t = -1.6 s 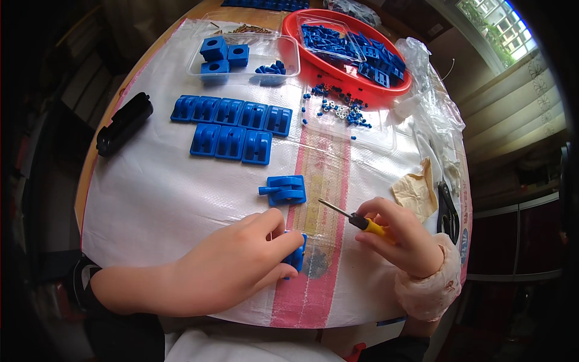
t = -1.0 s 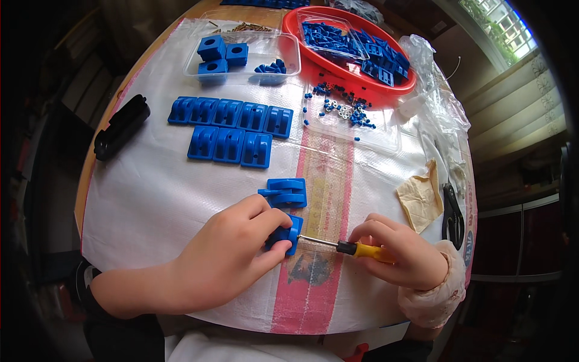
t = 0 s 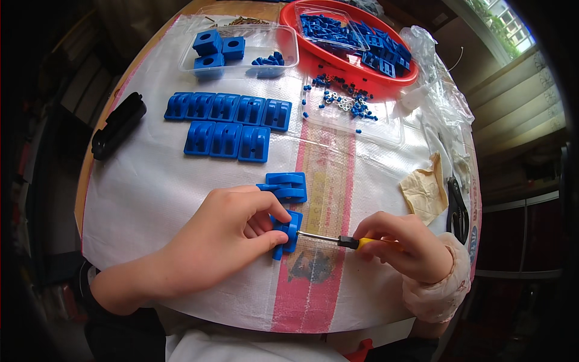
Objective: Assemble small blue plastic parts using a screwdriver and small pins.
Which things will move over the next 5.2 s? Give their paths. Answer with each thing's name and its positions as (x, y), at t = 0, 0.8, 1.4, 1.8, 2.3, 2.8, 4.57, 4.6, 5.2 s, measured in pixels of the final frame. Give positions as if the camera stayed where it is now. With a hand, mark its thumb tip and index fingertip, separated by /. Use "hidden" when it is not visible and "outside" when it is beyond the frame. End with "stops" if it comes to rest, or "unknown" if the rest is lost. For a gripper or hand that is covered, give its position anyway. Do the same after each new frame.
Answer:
left hand: (284, 240)/(284, 224) (283, 240)/(282, 224) (284, 239)/(283, 223) (284, 239)/(283, 226) (283, 240)/(282, 226) (283, 241)/(282, 223) (280, 232)/(271, 231) stops
right hand: (363, 261)/(361, 240) (354, 264)/(357, 239) (351, 261)/(356, 239) (356, 251)/(360, 230) (353, 252)/(360, 233) (347, 256)/(354, 237) (356, 259)/(352, 239) (356, 259)/(352, 238) (347, 255)/(345, 234)

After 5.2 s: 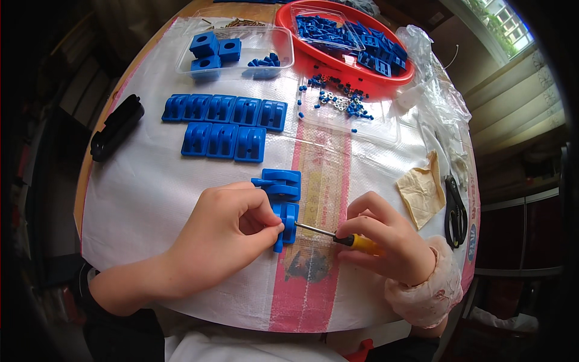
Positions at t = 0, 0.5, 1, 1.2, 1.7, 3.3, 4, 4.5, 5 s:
yellow-handled screwdriver: (344, 239) (344, 227) (341, 228) (339, 229) (339, 228) (343, 226) (343, 231) (346, 234) (345, 224)
right hand: (343, 254)/(340, 233) (349, 240)/(346, 223) (353, 237)/(341, 221) (347, 238)/(340, 221) (347, 237)/(347, 227) (361, 231)/(362, 220) (359, 235)/(358, 227) (357, 245)/(356, 228) (361, 235)/(357, 217)

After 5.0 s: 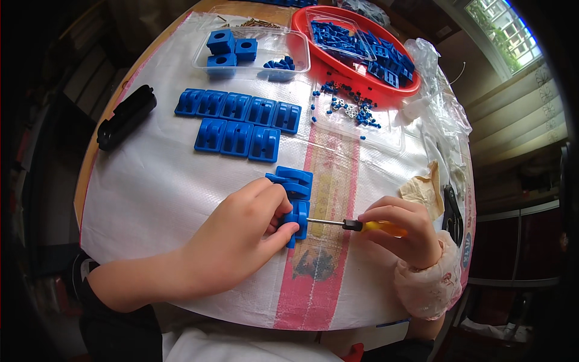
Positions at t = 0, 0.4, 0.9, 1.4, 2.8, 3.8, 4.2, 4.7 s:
yellow-handled screwdriver: (353, 225) (359, 231) (377, 202) (382, 210) stops
blue plastic hinged bracket: (297, 220) (296, 220) (307, 234) (314, 237) (393, 168) (391, 172) (391, 182) (389, 182)
left hand: (292, 230)/(281, 217) (284, 230)/(281, 218) (290, 246)/(286, 234) (299, 249)/(312, 228) (286, 221)/(289, 174) (282, 219)/(287, 174) (282, 220)/(286, 174) (292, 213)/(281, 183)
right hand: (365, 237)/(362, 220) (376, 234)/(367, 221) (384, 217)/(382, 196) (348, 253)/(351, 214) (398, 183)/(406, 164) (393, 189)/(396, 173) (401, 177)/(400, 162) (394, 185)/(398, 171)

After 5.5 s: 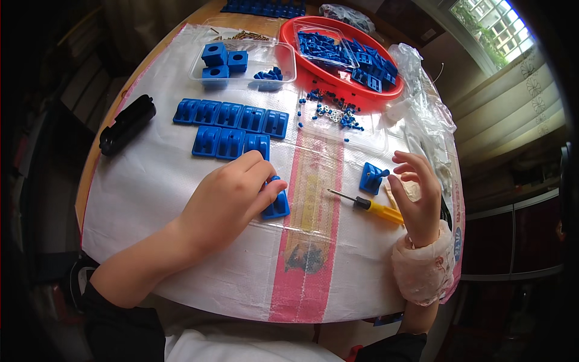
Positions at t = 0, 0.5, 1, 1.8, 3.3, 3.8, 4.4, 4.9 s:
yellow-handled screwdriver: (363, 204) (363, 204) (363, 204) (356, 214) (338, 230) (336, 226) (336, 213) (335, 212)
blue plastic hinged bracket: (275, 200) (283, 199) (276, 201) (286, 215) (283, 214) (283, 208) (285, 196) (286, 196)
left hand: (281, 188)/(267, 185) (287, 193)/(273, 190) (281, 198)/(271, 187) (271, 230)/(288, 208) (268, 226)/(296, 202) (266, 223)/(295, 200) (264, 213)/(292, 185) (265, 213)/(290, 187)
right hand: (391, 179)/(396, 154) (390, 180)/(395, 157) (387, 201)/(385, 193) (362, 230)/(364, 212) (344, 247)/(346, 224) (341, 243)/(346, 221) (340, 227)/(344, 204) (336, 227)/(345, 208)

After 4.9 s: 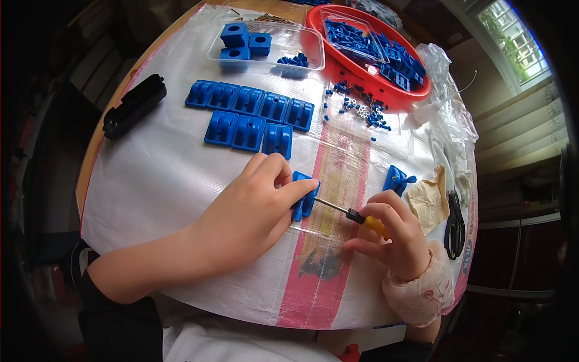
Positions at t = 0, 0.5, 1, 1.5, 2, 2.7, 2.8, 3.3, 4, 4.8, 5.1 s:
yellow-handled screwdriver: (356, 216) (354, 217) (354, 217) (362, 228) (379, 215) (385, 220) stops
blue plastic hinged bracket: (396, 181) (396, 181) (396, 181) (396, 181) (396, 181) (396, 181) (396, 181) (396, 181) (396, 181) (386, 191) (378, 197)
blue plastic hinged bracket: (305, 195) (301, 196) (300, 196) (298, 197) (305, 201) (316, 221) (317, 222) (314, 221) (316, 228) (302, 199) (302, 199)
left hand: (280, 211)/(310, 185) (290, 211)/(310, 186) (287, 212)/(310, 187) (287, 212)/(311, 187) (287, 212)/(315, 190) (305, 227)/(314, 216) (308, 227)/(313, 216) (315, 221)/(311, 209) (315, 238)/(315, 221) (299, 201)/(301, 187) (300, 197)/(306, 184)
right hand: (354, 232)/(366, 213) (354, 232)/(363, 217) (358, 227)/(360, 213) (373, 220)/(358, 219) (379, 226)/(382, 209) (323, 243)/(332, 204) (323, 245)/(329, 206) (326, 241)/(329, 204) (375, 222)/(388, 201) (401, 188)/(411, 176) (391, 203)/(407, 193)

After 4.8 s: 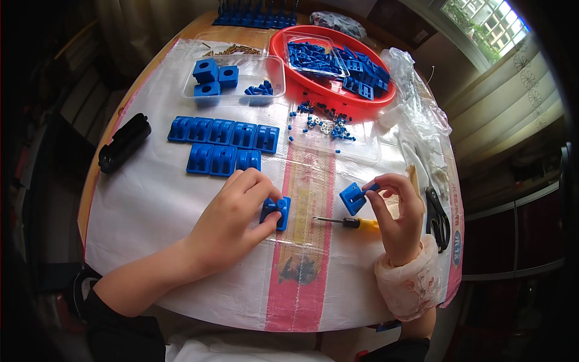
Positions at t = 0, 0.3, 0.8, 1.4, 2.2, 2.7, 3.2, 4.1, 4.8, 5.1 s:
blue plastic hinged bracket: (356, 197) (346, 204) (335, 216) (335, 219) (354, 198) (358, 186) (350, 204) (362, 189) (365, 194) (365, 194)
blue plastic hinged bracket: (276, 214) (275, 214) (287, 223) (287, 224) (282, 209) (275, 211) (278, 213) (290, 250) (277, 265) (286, 240)
left hand: (274, 215)/(274, 203) (274, 212)/(277, 200) (275, 218)/(287, 209) (283, 221)/(285, 209) (267, 207)/(282, 197) (270, 212)/(274, 200) (275, 221)/(280, 205) (285, 228)/(291, 230) (276, 235)/(287, 239) (285, 219)/(295, 211)
right hand: (370, 193)/(377, 180) (360, 207)/(372, 196) (352, 220)/(354, 209) (351, 227)/(356, 215) (371, 198)/(368, 189) (373, 196)/(375, 185) (367, 209)/(369, 198) (379, 202)/(377, 191) (379, 194)/(378, 185) (379, 196)/(376, 184)

